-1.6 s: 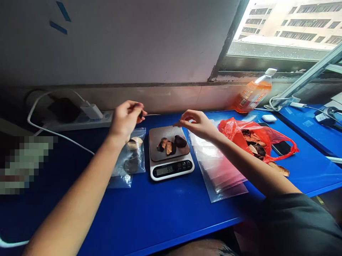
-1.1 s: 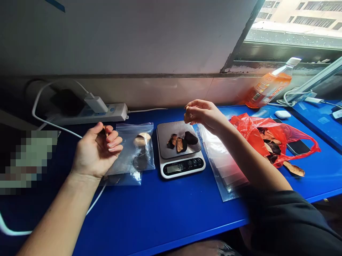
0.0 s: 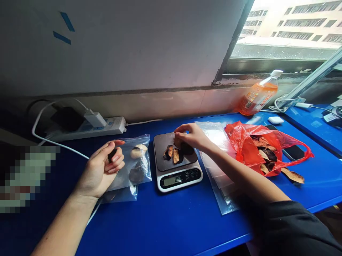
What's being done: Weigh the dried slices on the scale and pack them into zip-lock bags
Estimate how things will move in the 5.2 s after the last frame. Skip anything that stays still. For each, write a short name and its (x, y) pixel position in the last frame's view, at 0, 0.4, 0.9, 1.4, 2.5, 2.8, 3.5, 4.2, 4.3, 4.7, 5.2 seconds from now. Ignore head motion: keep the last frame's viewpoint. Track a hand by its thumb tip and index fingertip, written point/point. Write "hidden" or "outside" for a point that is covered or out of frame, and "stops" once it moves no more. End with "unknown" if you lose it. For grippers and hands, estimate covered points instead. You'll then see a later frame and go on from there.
clear zip-lock bag with red seal line: (216, 139) (216, 139) (216, 139) (216, 139) (216, 139) (216, 139) (211, 142) (289, 82) (304, 83) hidden hidden
dark dried slice fragment: (112, 154) (120, 152) (138, 158) (160, 164) (270, 141) (267, 139) hidden hidden hidden hidden hidden
left hand: (117, 145)/(124, 144) (129, 152)/(130, 138) (147, 160)/(151, 154) (156, 170)/(159, 174) (148, 166)/(153, 162) (150, 166)/(155, 163) (146, 168)/(152, 164) (153, 177)/(160, 172) (158, 181)/(164, 175) (199, 158)/(195, 141) (232, 91)/(234, 96)
right hand: (175, 135)/(174, 136) (192, 111)/(192, 112) (165, 154)/(165, 151) (161, 162)/(163, 163) (272, 138)/(268, 142) (271, 137)/(270, 143) (209, 125)/(205, 120) (299, 79)/(294, 67) unknown

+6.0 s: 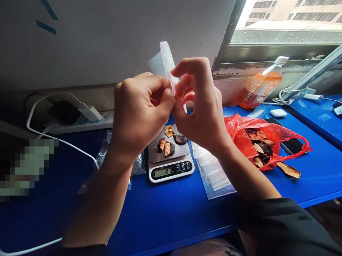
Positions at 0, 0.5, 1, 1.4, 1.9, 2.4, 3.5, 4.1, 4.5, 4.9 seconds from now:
clear zip-lock bag with red seal line: (164, 65) (173, 58) (186, 70) (171, 107) (169, 117) (142, 98) (152, 111) (137, 108) (148, 117) (124, 110)
left hand: (170, 92)/(176, 101) (165, 90)/(171, 58) (179, 103)/(169, 41) (185, 138)/(173, 42) (184, 131)/(196, 69) (158, 125)/(153, 48) (167, 111)/(139, 43) (153, 126)/(140, 62) (164, 130)/(150, 69) (144, 121)/(109, 37)
right hand: (179, 98)/(168, 78) (187, 84)/(171, 78) (181, 95)/(202, 43) (178, 122)/(159, 80) (177, 123)/(159, 92) (169, 110)/(171, 105) (166, 102)/(155, 90) (172, 125)/(168, 123) (160, 96)/(159, 97) (167, 147)/(151, 141)

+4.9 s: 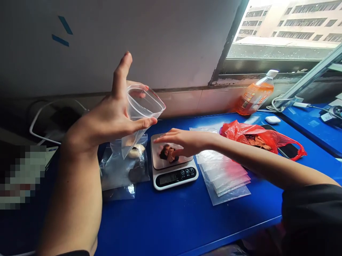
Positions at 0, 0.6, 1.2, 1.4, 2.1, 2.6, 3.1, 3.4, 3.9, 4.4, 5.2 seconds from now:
clear zip-lock bag with red seal line: (139, 117) (138, 118) (143, 131) (148, 138) (166, 172) (182, 200) (203, 243) (200, 232) (178, 218) (124, 175) (129, 165)
bunch of brown and tan dried slices: (169, 154) (173, 154) (183, 131) (174, 113) hidden hidden hidden hidden hidden hidden hidden
long tan dried slice: (288, 175) (288, 175) (288, 175) (288, 175) (288, 175) (288, 175) (288, 175) (288, 175) (288, 175) (288, 175) (302, 174)
left hand: (155, 127)/(128, 54) (156, 128)/(133, 52) (166, 134)/(155, 82) (173, 139)/(169, 89) (157, 116)/(162, 103) (160, 152)/(157, 142) (190, 176)/(178, 158) (186, 170)/(178, 160) (161, 158)/(158, 152) (89, 145)/(62, 129) (135, 147)/(132, 140)
right hand: (173, 153)/(157, 147) (174, 156)/(172, 155) (183, 134)/(179, 130) (173, 119)/(171, 114) (188, 129)/(193, 126) (196, 150)/(194, 140) (186, 171)/(179, 160) (184, 166)/(177, 159) (186, 156)/(185, 154) (223, 131)/(219, 128) (307, 177)/(301, 172)

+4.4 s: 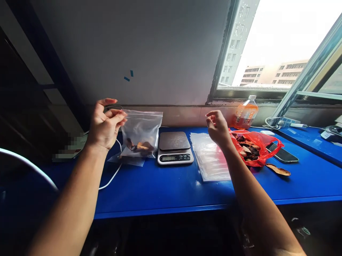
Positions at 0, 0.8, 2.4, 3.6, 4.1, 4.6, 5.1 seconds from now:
clear zip-lock bag with red seal line: (141, 134) (142, 142) stops
long tan dried slice: (278, 171) (286, 162) (173, 138) stops
curled pale dried slice: hidden hidden hidden hidden hidden (249, 132) (225, 119)
left hand: (128, 114)/(121, 103) (148, 133)/(146, 131) (154, 135)/(157, 134) (157, 137)/(158, 136) (158, 138)/(158, 136) (158, 138)/(159, 137) (155, 138)/(156, 137)
right hand: (207, 119)/(204, 116) (291, 166)/(287, 162) (254, 130)/(252, 129) (242, 141)/(240, 140) (237, 141)/(231, 137) (250, 134)/(252, 131) (228, 121)/(226, 117)

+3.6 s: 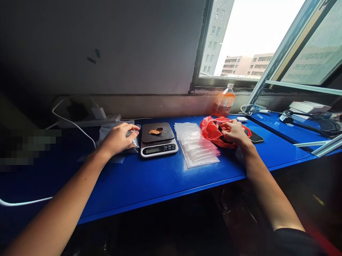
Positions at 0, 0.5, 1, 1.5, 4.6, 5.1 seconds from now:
curled pale dried slice: hidden hidden (227, 120) (206, 108) (165, 126) (165, 126)
left hand: (138, 131)/(139, 130) (138, 132)/(140, 130) (139, 133)/(140, 131) (135, 133)/(137, 132) (128, 148)/(138, 140) (130, 151)/(137, 143)
right hand: (221, 129)/(220, 128) (218, 130)/(212, 126) (228, 122)/(229, 119) (209, 111)/(207, 107) (217, 127)/(218, 120) (226, 125)/(230, 121)

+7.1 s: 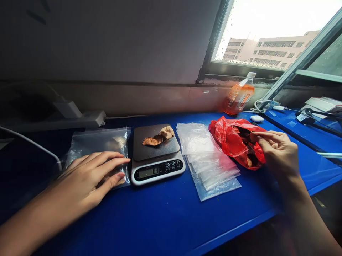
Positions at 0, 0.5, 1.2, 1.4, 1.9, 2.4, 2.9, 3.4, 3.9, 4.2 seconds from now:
small dark dried slice: (253, 138) (238, 134) hidden hidden hidden hidden hidden hidden hidden hidden
small orange-brown dried slice: hidden hidden hidden (253, 150) (244, 138) (162, 149) (160, 149) (160, 149) (160, 149) (163, 148)
left hand: (124, 172)/(130, 161) (126, 171)/(130, 160) (113, 183)/(125, 170) (111, 184)/(124, 168) (112, 185)/(124, 168) (115, 183)/(125, 169) (116, 176)/(123, 165) (125, 143)/(134, 141) (152, 149)/(148, 151) (160, 154)/(155, 159)
right hand: (256, 138)/(256, 135) (237, 136)/(236, 134) (258, 138)/(252, 132) (253, 151)/(249, 149) (248, 138)/(243, 135) (173, 148)/(169, 152) (194, 127)/(189, 127) (199, 120)/(193, 119) (197, 121)/(192, 113) (222, 122)/(217, 114)

